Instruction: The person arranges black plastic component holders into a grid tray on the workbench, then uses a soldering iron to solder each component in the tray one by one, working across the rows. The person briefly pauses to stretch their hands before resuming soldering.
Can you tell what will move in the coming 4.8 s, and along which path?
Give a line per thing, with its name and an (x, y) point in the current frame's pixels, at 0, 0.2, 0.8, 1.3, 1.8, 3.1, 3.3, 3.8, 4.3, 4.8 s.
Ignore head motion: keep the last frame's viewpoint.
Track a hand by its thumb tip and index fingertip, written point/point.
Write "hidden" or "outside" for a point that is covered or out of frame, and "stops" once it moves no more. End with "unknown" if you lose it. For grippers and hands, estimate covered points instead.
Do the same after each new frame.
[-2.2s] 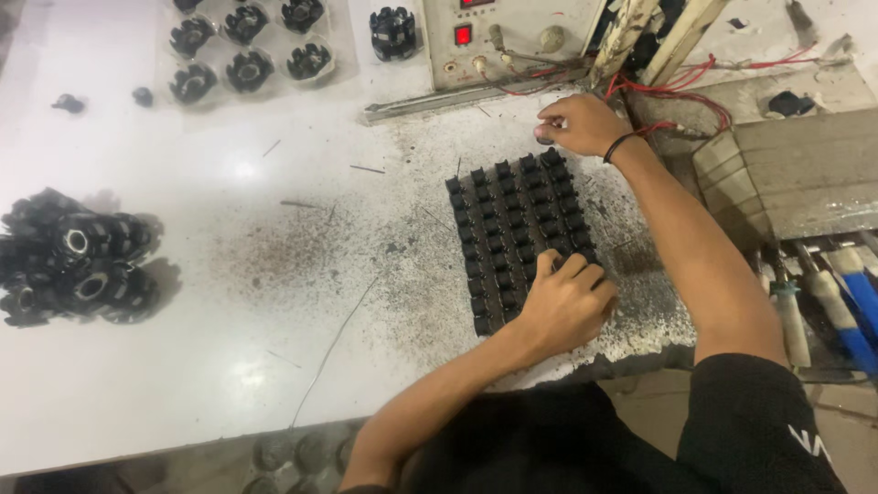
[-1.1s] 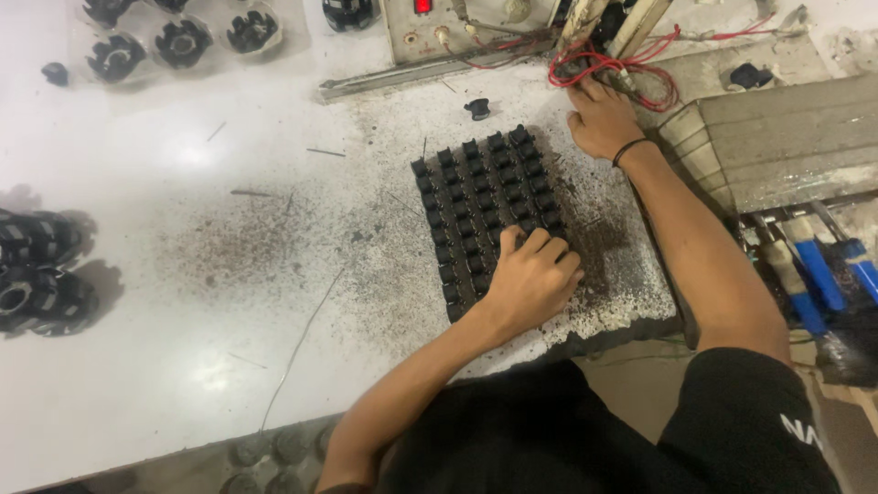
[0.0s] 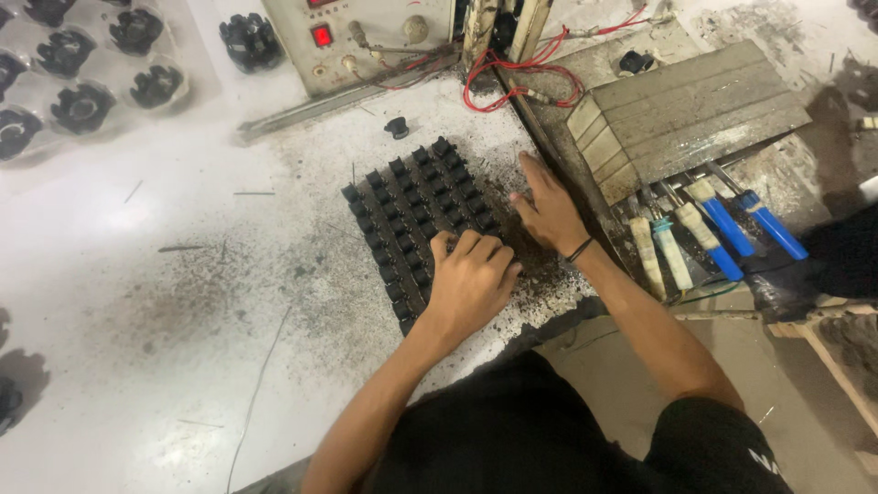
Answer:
left hand: (514, 269)/(506, 261) (520, 271)/(511, 264) (518, 270)/(509, 262) (516, 264)/(509, 257) (595, 167)/(591, 161) (588, 259)/(590, 288) (561, 300)/(568, 269) (483, 278)/(503, 260) (490, 267)/(518, 253) (506, 277)/(518, 268)
right hand: (503, 186)/(515, 136) (487, 187)/(499, 127) (494, 200)/(483, 179) (545, 223)/(527, 201) (597, 194)/(592, 180) (638, 274)/(564, 270) (608, 278)/(529, 244) (478, 310)/(465, 229) (518, 288)/(506, 272) (534, 306)/(525, 281)

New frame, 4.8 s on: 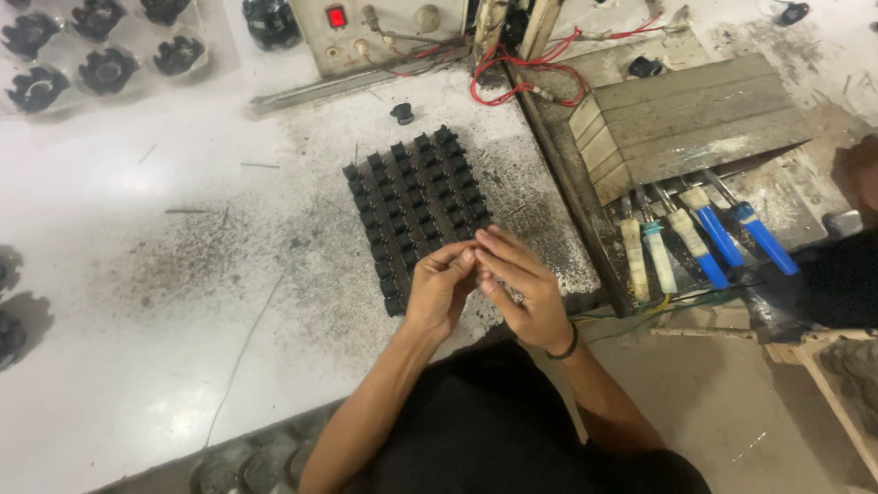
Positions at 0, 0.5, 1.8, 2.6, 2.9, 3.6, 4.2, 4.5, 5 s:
thin silver solder wire: (237, 361) (237, 361) (237, 361) (237, 361) (237, 361) (237, 361) (237, 361) (239, 336) (427, 317)
left hand: (470, 253)/(482, 245) (464, 279)/(481, 272) (386, 314)/(419, 263) (375, 390)/(380, 304) (288, 305)/(319, 249) outside (223, 394)/(180, 402) (240, 395)/(247, 390) (310, 420)/(314, 421)
right hand: (485, 277)/(479, 251) (487, 291)/(478, 282) (405, 376)/(409, 268) (393, 343)/(380, 226) (342, 433)/(302, 326) (384, 231)/(384, 201) (409, 302)/(400, 291) (353, 370)/(333, 361) (519, 257)/(508, 244)

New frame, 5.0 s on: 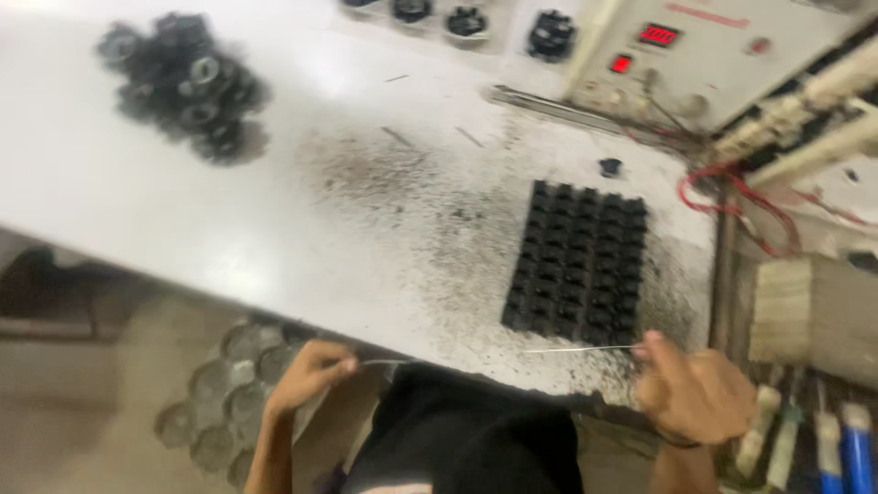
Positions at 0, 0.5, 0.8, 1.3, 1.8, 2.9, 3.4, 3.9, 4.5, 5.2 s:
blue-handled soldering iron: outside outside outside outside outside (674, 420) hidden hidden (722, 423) (733, 415)
thin silver solder wire: (528, 353) (513, 388) (558, 448) outside hidden hidden (645, 240) hidden hidden (579, 204)
left hand: (358, 365)/(356, 369) (205, 316)/(200, 330) (391, 385)/(411, 369) (618, 485)/outside outside (737, 414)/(748, 417) (667, 306)/(688, 291) (670, 244)/(682, 233) (624, 212)/(632, 201) (631, 241)/(635, 231)
right hand: (672, 360)/(665, 341) outside outside outside outside (708, 447)/(721, 400) unknown

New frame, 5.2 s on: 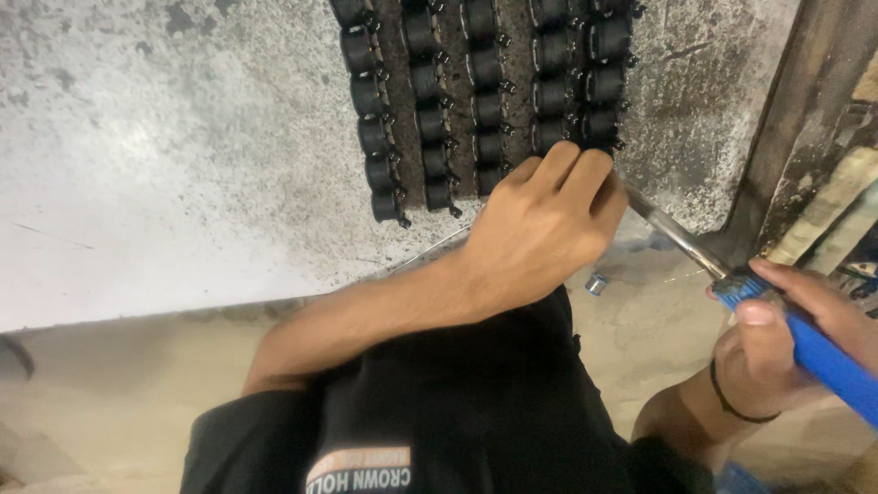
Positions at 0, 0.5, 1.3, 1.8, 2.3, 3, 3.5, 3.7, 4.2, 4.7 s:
blue-handled soldering iron: (748, 292) (772, 269) (760, 262) (799, 248) (783, 225) (811, 196) (807, 179) (806, 177) (828, 180) (838, 136)
thin silver solder wire: (436, 244) (445, 219) (462, 215) (459, 202) (456, 189) (426, 163) (450, 141) (437, 147) hidden hidden
left hand: (584, 213)/(593, 186) (597, 178)/(625, 147) (584, 183)/(596, 157) (628, 231)/(658, 205) (583, 132)/(601, 106) (650, 68)/(711, 27) (595, 73)/(615, 56) (599, 76)/(608, 58) (606, 124)/(655, 63) (600, 1)/outside
right hand: (748, 300)/(770, 277) (811, 284)/(803, 258) (749, 285)/(785, 259) (837, 276)/(837, 239) (815, 233)/(815, 201) (855, 210)/(856, 179) (820, 204)/(840, 177) (809, 205)/(842, 181) (862, 212)/outside outside

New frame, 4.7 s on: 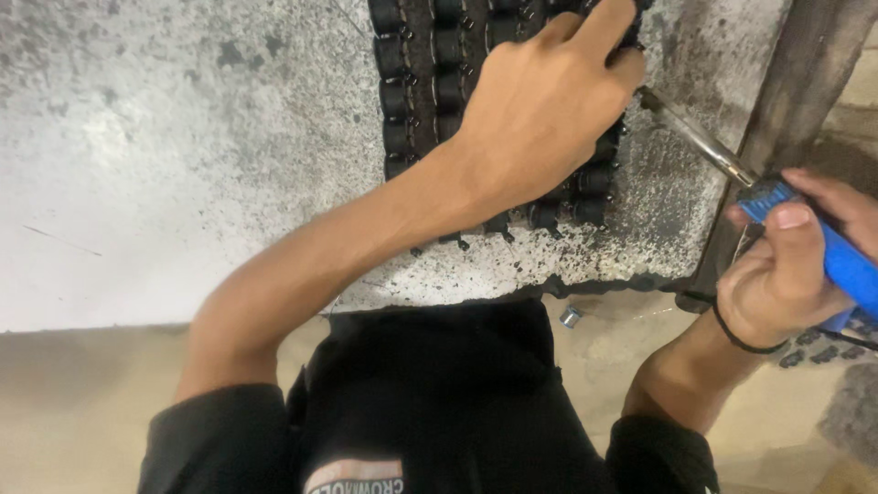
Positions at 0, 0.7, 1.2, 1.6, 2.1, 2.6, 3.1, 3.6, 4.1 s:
blue-handled soldering iron: (771, 202) (755, 193) (776, 182) (778, 164) (777, 151) (810, 139) (803, 116) (819, 103) (839, 58)
thin silver solder wire: hidden hidden hidden hidden hidden (331, 315) (352, 282) (360, 288) (344, 284)
left hand: (583, 83)/(610, 70) (600, 113)/(631, 82) (627, 63)/(664, 32) (601, 66)/(613, 52) (613, 69)/(634, 43) outside (606, 13)/outside (612, 38)/outside outside
right hand: (797, 216)/(799, 195) (752, 225)/(783, 201) (795, 197)/(803, 177) (794, 172)/(805, 153) (782, 163)/(806, 138) (837, 154)/(839, 133) (824, 123)/(838, 97) (842, 118)/(854, 88) (868, 69)/outside

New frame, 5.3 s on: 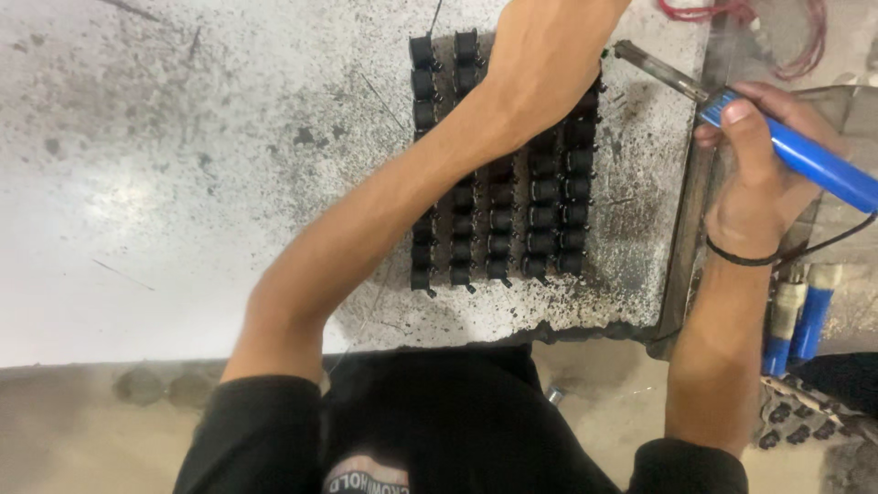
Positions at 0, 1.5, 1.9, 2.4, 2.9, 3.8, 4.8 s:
blue-handled soldering iron: (727, 111) (680, 111) (675, 105) (688, 120) (669, 175) (669, 164) (666, 152)
thin silver solder wire: hidden (357, 318) (356, 331) (360, 341) (346, 333) (339, 325) (344, 331)
right hand: (741, 107)/(744, 97) (686, 106)/(695, 87) (673, 99)/(683, 80) (677, 115)/(686, 97) (676, 169)/(680, 146) (668, 159)/(673, 147) (666, 154)/(679, 136)

